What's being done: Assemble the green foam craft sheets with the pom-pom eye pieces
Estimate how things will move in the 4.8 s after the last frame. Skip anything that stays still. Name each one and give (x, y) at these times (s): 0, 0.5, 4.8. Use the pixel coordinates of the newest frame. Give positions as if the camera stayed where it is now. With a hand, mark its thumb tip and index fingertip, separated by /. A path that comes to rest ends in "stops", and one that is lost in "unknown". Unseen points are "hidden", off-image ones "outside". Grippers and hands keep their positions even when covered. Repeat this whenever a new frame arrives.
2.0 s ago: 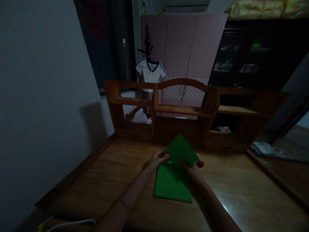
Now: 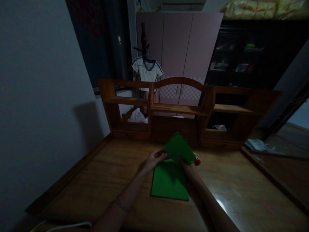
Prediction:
green foam sheet with punched edges: (179, 149) (181, 148) (187, 148)
left hand: (166, 155)/(165, 153) (166, 155)/(165, 152) (159, 149)/(159, 145)

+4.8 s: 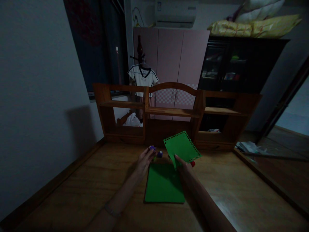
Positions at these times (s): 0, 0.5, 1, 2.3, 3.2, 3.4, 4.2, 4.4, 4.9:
purple pom-pom eye piece: (152, 148) (158, 148) (159, 151) (158, 152) (161, 154) (161, 155) (161, 155) (160, 154) (158, 151)
left hand: (154, 151)/(154, 147) (162, 151)/(161, 144) (159, 151)/(159, 147) (161, 155)/(160, 150) (164, 159)/(163, 152) (164, 160)/(162, 152) (164, 159)/(162, 153) (163, 157)/(161, 151) (160, 154)/(159, 148)

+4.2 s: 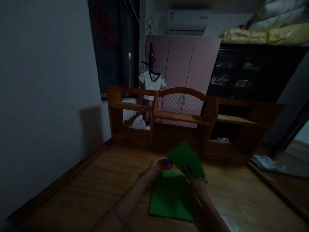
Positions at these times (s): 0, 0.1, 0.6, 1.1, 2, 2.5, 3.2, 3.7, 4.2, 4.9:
green foam sheet with punched edges: (186, 160) (186, 160) (183, 157) (182, 157) (182, 159) (180, 163) (182, 157) stops
left hand: (170, 167)/(168, 160) (170, 165)/(168, 158) (167, 161)/(166, 155) (169, 163)/(167, 157) (169, 162)/(169, 157) (167, 162)/(168, 157) (170, 164)/(170, 158) (167, 160)/(167, 155) (169, 163)/(169, 158) (170, 164)/(169, 158)
right hand: (188, 177)/(183, 166) (188, 177)/(184, 166) (184, 168)/(183, 163) (183, 167)/(185, 158) (183, 168)/(183, 160) unknown

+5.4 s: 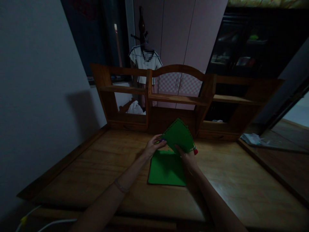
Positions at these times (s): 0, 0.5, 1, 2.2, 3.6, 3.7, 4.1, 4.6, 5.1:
green foam sheet with punched edges: (178, 136) (178, 136) (181, 135) (181, 136) (176, 146) stops
purple pom-pom eye piece: (162, 140) (162, 140) (162, 141) (156, 142) (162, 147) (162, 147) (159, 145) (155, 144) (159, 150)
left hand: (166, 143)/(163, 136) (165, 142)/(164, 138) (159, 137)/(161, 136) (164, 141)/(164, 139) (170, 147)/(170, 147) (170, 147)/(170, 147) (167, 144)/(167, 144) (157, 137)/(158, 143) (165, 143)/(168, 147)
right hand: (178, 145)/(179, 139) (178, 145)/(179, 140) (180, 145)/(184, 137) (178, 146)/(181, 140) (174, 149)/(171, 147) (174, 149)/(171, 147) (176, 147)/(175, 145) (180, 143)/(178, 142) (180, 144)/(178, 143)

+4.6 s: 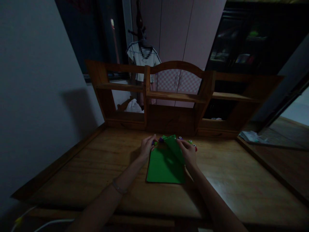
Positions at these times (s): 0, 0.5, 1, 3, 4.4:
green foam sheet with punched edges: (174, 146) (174, 146) (171, 147) (172, 134) (181, 131)
purple pom-pom eye piece: (154, 142) (158, 149) (157, 149) (155, 146) (156, 141)
left hand: (156, 135)/(157, 141) (163, 141)/(166, 145) (158, 136)/(164, 148) (160, 136)/(161, 137) (156, 133)/(161, 137)

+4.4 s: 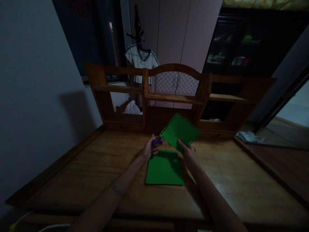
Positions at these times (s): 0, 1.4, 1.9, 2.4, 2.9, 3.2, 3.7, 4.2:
purple pom-pom eye piece: (155, 142) (162, 141) (162, 142) (160, 140) (159, 141) stops
left hand: (154, 135)/(160, 139) (163, 143)/(163, 140) stops
right hand: (180, 141)/(179, 139) (180, 141)/(180, 138) (178, 142)/(177, 139) (175, 144)/(178, 138) stops

